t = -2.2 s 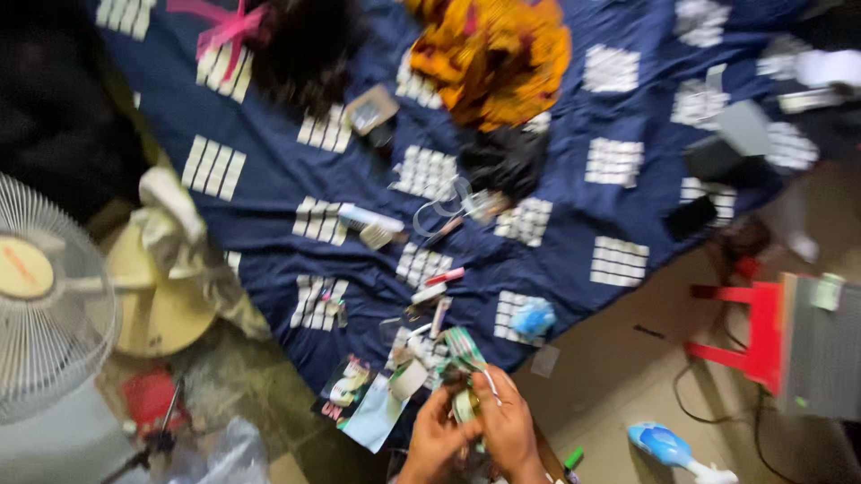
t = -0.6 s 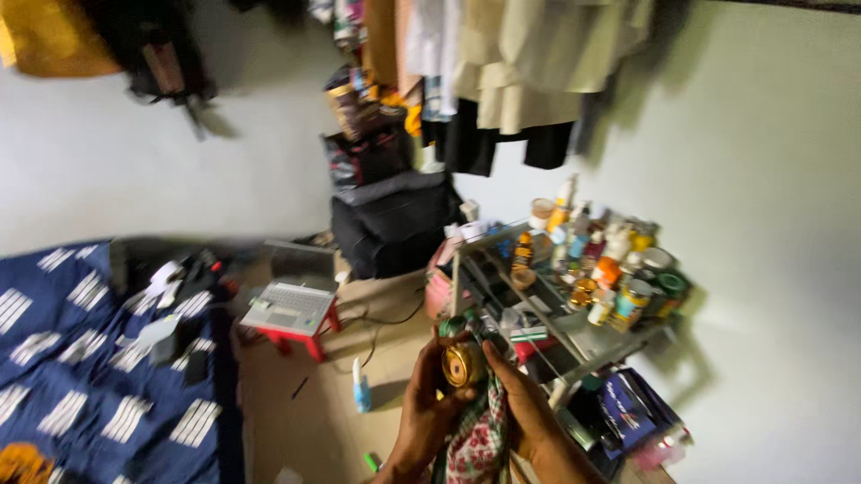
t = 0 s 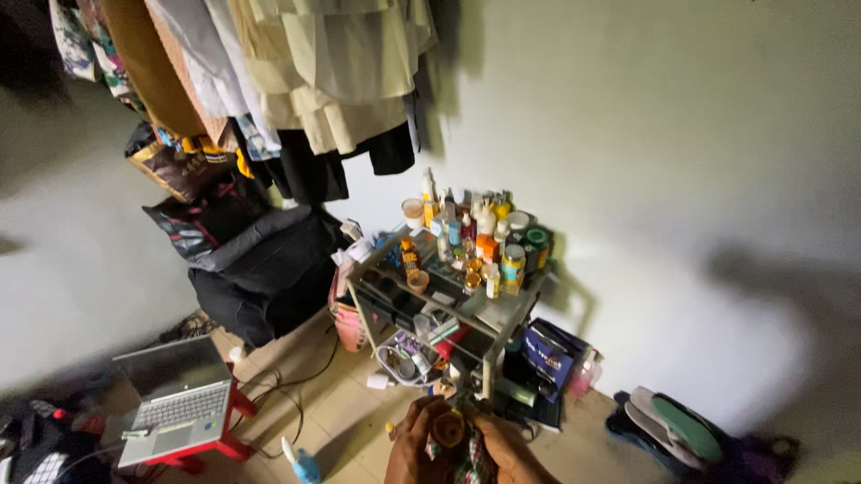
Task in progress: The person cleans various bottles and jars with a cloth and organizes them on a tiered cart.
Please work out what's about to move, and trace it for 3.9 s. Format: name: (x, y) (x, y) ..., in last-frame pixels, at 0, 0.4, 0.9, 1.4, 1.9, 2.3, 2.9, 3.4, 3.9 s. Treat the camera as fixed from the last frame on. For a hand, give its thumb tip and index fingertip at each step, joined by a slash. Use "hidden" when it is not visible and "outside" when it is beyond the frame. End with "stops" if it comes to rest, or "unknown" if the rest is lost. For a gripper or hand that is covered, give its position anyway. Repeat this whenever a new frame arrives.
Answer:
small gold-lidded jar: (448, 429) (426, 367) (483, 318) (458, 314) (458, 305) (468, 298) (468, 283) (468, 283) hidden
green, red and white plaid cloth: (471, 454) (506, 362) (524, 318) (498, 346) (505, 359) (498, 346) (474, 282) (486, 332) outside
left hand: (456, 442)/(446, 408) (422, 376)/(420, 358) (481, 322)/(482, 307) (466, 320)/(454, 307) (464, 304)/(457, 296) (461, 304)/(459, 288) (475, 285)/(454, 266) (495, 367)/(464, 346) outside
right hand: (470, 404)/(458, 412) (502, 317)/(493, 332) (508, 306)/(509, 301) (497, 351)/(498, 344) (499, 364)/(507, 358) (494, 355)/(498, 349) (470, 270)/(464, 276) (531, 257)/(508, 252) (567, 327)/(527, 307)

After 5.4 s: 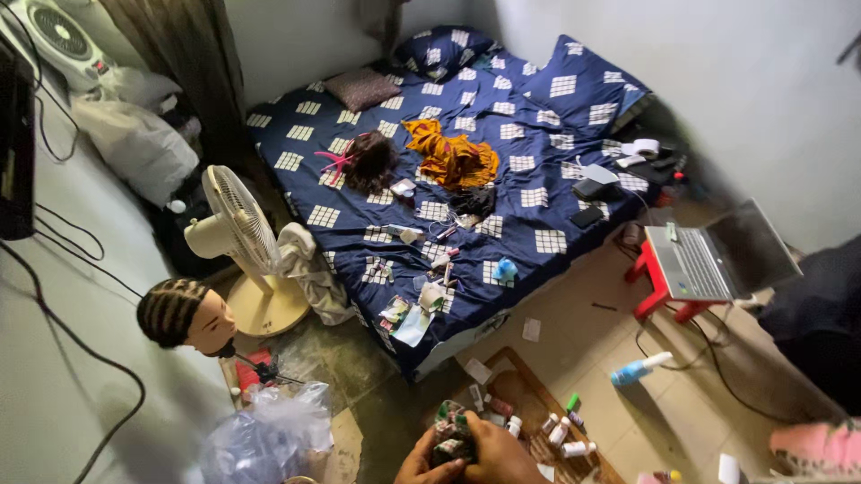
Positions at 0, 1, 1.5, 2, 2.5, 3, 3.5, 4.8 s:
green, red and white plaid cloth: (452, 436) (432, 282) (464, 251) (434, 271) (437, 280) (429, 267) (412, 215) (414, 206)
tiny clear vial with blue and pink cap: hidden hidden (408, 259) (408, 259) (412, 260) (416, 260) (392, 273) (408, 264)
tiny clear vial with green and pink cap: hidden hidden (418, 262) (418, 262) (415, 262) (411, 263) (393, 278) (404, 266)
left hand: (458, 462)/(451, 419) (423, 336)/(426, 321) (399, 297)/(402, 298) (421, 280)/(408, 275) (424, 270)/(420, 258) (390, 244)/(415, 239) (377, 262)/(393, 256) (385, 247)/(409, 246)
right hand: (458, 466)/(466, 410) (448, 344)/(445, 318) (476, 298)/(479, 282) (437, 306)/(446, 301) (443, 312)/(453, 305) (435, 300)/(442, 295) (409, 253)/(422, 246) (420, 246)/(433, 236)

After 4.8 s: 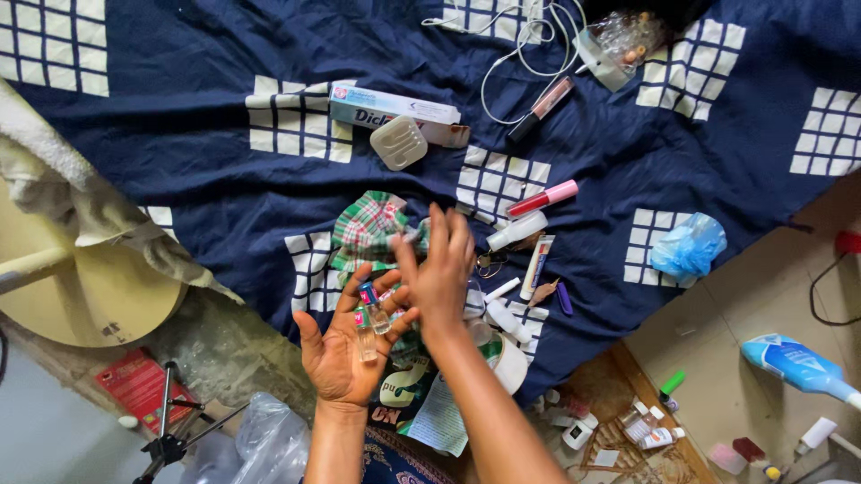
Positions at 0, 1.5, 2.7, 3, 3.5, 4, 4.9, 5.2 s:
slim translucent white bottle: (518, 230) (401, 305) (377, 304) (379, 310) (358, 325) (340, 328) outside outside
small flat white bottle: (506, 320) (506, 320) (358, 327) (356, 333) (323, 352) (291, 362) outside outside
roll of tape with green core: (506, 363) hidden (476, 328) (491, 320) (526, 305) (528, 359) stops
left hand: (290, 313)/(369, 265) (391, 299)/(401, 279) (356, 306)/(374, 287) (358, 308)/(374, 292) (331, 322)/(347, 303) (289, 325)/(318, 298) outside outside
right hand: (400, 243)/(434, 212) (427, 317)/(422, 304) (469, 325)/(502, 296) (499, 326)/(515, 296) (544, 309)/(550, 279) (380, 267)/(380, 249) outside outside

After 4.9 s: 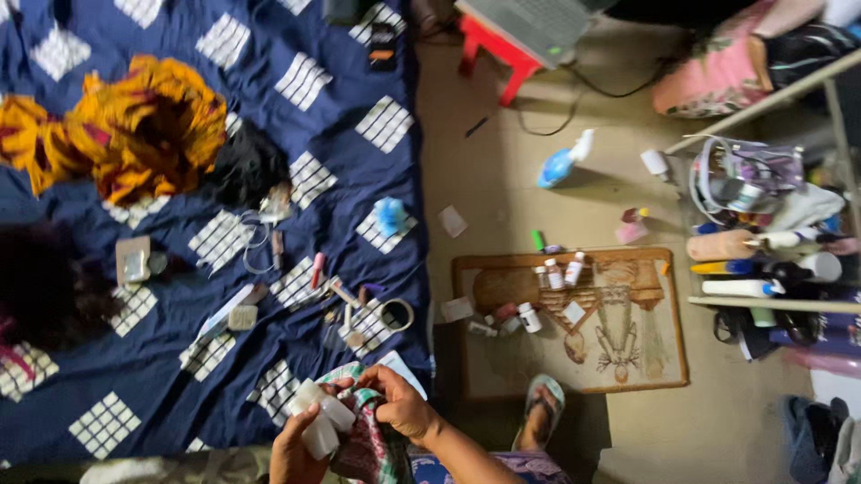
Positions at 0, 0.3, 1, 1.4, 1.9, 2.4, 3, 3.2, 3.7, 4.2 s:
green, red and white plaid cloth: (366, 430) (484, 468) outside outside outside outside outside outside outside outside
slim translucent white bottle: (327, 406) (431, 422) outside outside outside outside stops
small flat white bottle: (316, 434) (412, 449) (796, 436) outside outside outside outside outside outside outside
left hand: (313, 406)/(329, 389) (407, 415)/(422, 401) (854, 444)/(843, 438) outside outside outside outside outside outside outside
right hand: (373, 413)/(358, 387) (471, 420)/(454, 401) outside outside outside outside outside outside outside outside

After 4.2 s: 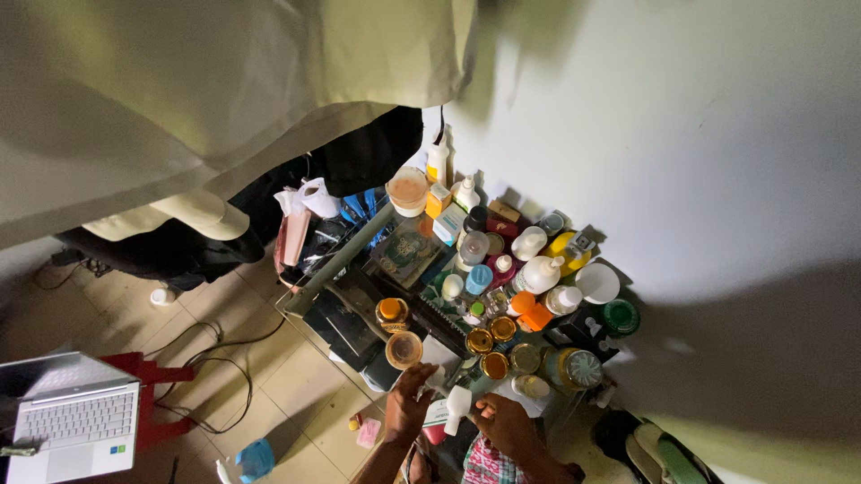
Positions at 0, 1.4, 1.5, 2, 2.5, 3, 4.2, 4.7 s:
green, red and white plaid cloth: (490, 465) (501, 443) (501, 443) (501, 443) (501, 443) (501, 443) (497, 436) outside
tiny clear vial with blue and pink cap: hidden (493, 322) (488, 322) (467, 328) hidden hidden hidden hidden
tiny clear vial with green and pink cap: hidden (431, 372) (434, 374) (421, 371) (429, 366) (440, 355) hidden hidden
small flat white bottle: (433, 380) hidden hidden hidden hidden hidden (433, 395) (528, 436)
left hand: (432, 392)/(433, 366) (430, 372)/(432, 342) (432, 375)/(428, 344) (424, 376)/(423, 363) (431, 372)/(426, 353) (439, 369)/(429, 346) (440, 407)/(425, 387) (545, 476)/(535, 462)
right hand: (472, 418)/(481, 407) (491, 322)/(493, 311) (481, 320)/(484, 312) (471, 321)/(467, 315) (457, 311)/(457, 311) (440, 355)/(443, 344) (506, 412)/(503, 394) (525, 417)/(509, 407)

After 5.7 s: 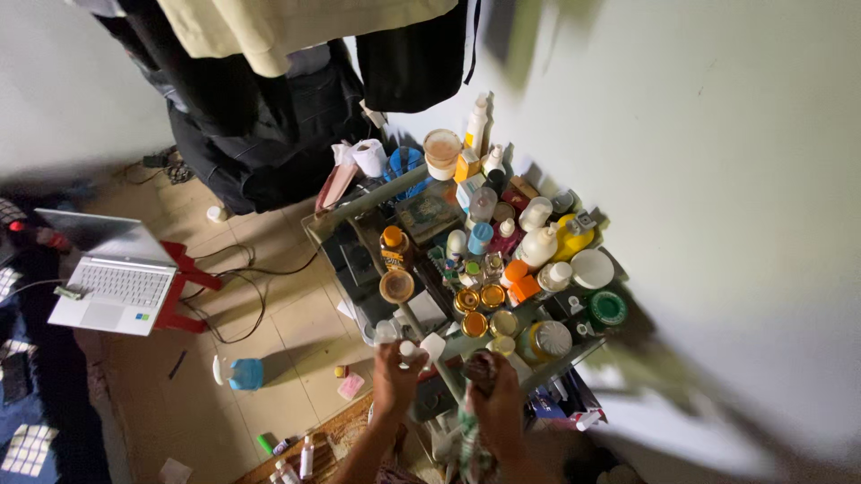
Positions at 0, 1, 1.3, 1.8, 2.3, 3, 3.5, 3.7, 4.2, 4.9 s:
green, red and white plaid cloth: (475, 417) (444, 372) (450, 381) (455, 407) (447, 367) (453, 382) (438, 387) (439, 364) (411, 297) (407, 286)
slim translucent white bottle: (430, 350) (430, 350) (430, 350) (430, 350) (432, 345) (434, 336) (435, 347) (426, 287) (431, 184) (454, 182)
small flat white bottle: (406, 354) (439, 212) (447, 179) (447, 182) (447, 182) (447, 182) (447, 182) (447, 182) (447, 182) hidden
left hand: (424, 357)/(411, 342) (443, 182)/(441, 176) (447, 177)/(442, 168) (430, 357)/(421, 333) (409, 343)/(402, 327) (418, 333)/(421, 307) (436, 339)/(435, 312) (420, 287)/(421, 255) (429, 189)/(430, 169) (445, 176)/(452, 169)
right hand: (475, 383)/(488, 358) (462, 367)/(466, 368) (459, 360)/(465, 367) (464, 378)/(465, 368) (455, 339)/(453, 321) (442, 333)/(433, 326) (445, 303)/(428, 309) (428, 296)/(428, 299) (421, 282)/(429, 273) (410, 284)/(426, 266)

